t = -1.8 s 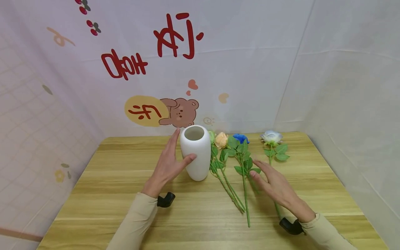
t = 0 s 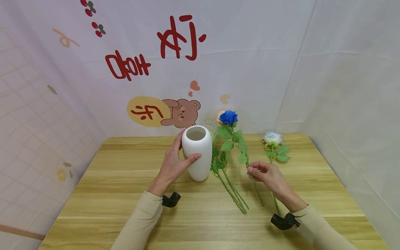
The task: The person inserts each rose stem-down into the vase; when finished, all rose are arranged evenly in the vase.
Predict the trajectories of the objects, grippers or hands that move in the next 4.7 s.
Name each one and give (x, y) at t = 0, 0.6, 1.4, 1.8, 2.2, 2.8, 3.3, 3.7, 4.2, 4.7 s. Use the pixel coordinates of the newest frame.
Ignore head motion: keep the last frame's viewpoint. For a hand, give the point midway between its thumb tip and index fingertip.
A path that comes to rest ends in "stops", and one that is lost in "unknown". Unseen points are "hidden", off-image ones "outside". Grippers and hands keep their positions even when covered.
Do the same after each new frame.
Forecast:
blue rose: (240, 150) (237, 160) (239, 165) (238, 159) (242, 145) (242, 144) (241, 140) (240, 126) (235, 102) (234, 74)
peach rose: (223, 147) (236, 153) (236, 153) (236, 152) (246, 129) (240, 151) (233, 154) stops
right hand: (248, 169) (246, 176) (258, 190) (252, 187) (254, 175) (254, 171) (250, 171) (244, 162) (236, 141) (228, 118)

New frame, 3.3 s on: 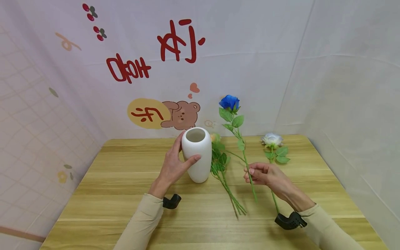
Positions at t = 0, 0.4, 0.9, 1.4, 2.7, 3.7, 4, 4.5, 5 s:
blue rose: (241, 141) (239, 127) (234, 104) (232, 76) (200, 88) (206, 97) (203, 97) (204, 99) (207, 103)
right hand: (249, 173) (243, 163) (235, 142) (227, 119) (202, 127) (202, 124) stops

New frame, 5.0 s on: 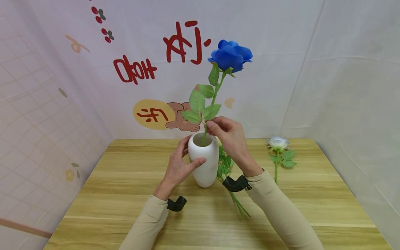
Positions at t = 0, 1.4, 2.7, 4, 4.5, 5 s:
blue rose: (211, 104) (212, 132) stops
peach rose: (230, 151) (230, 151) (230, 151) (251, 127) (262, 111) (267, 93)
right hand: (207, 125) (221, 134) (241, 151) (257, 138) (266, 131) (267, 120)

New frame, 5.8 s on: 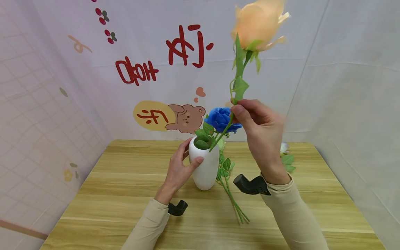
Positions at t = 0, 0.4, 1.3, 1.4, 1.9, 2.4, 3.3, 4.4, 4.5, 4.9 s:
peach rose: (239, 80) (217, 85) (191, 114) (191, 116) (195, 133) stops
white and pale blue rose: (285, 162) (285, 162) (285, 162) (285, 162) (285, 162) (285, 162) (285, 162) (285, 162) (285, 162) (279, 172)
right hand: (235, 107) (215, 110) (196, 132) (196, 133) (209, 139) (233, 147) (267, 158) (280, 175) (279, 176) (277, 177)

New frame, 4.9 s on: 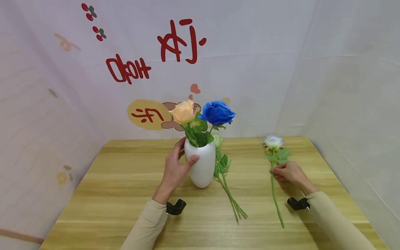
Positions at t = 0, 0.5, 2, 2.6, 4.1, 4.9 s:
white and pale blue rose: (273, 173) (258, 167) (279, 102) (273, 97) (225, 118) (218, 124)
right hand: (274, 173) (274, 165) (281, 110) (268, 103) (215, 132) (205, 140)

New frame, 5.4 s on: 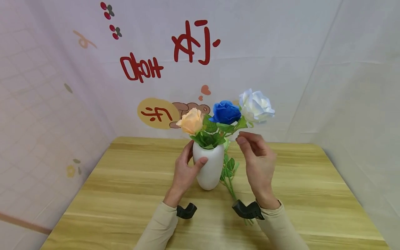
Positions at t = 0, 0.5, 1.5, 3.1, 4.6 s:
white and pale blue rose: (236, 128) (234, 127) (221, 137) stops
right hand: (239, 137) (235, 128) (225, 140) (234, 188) (235, 184)

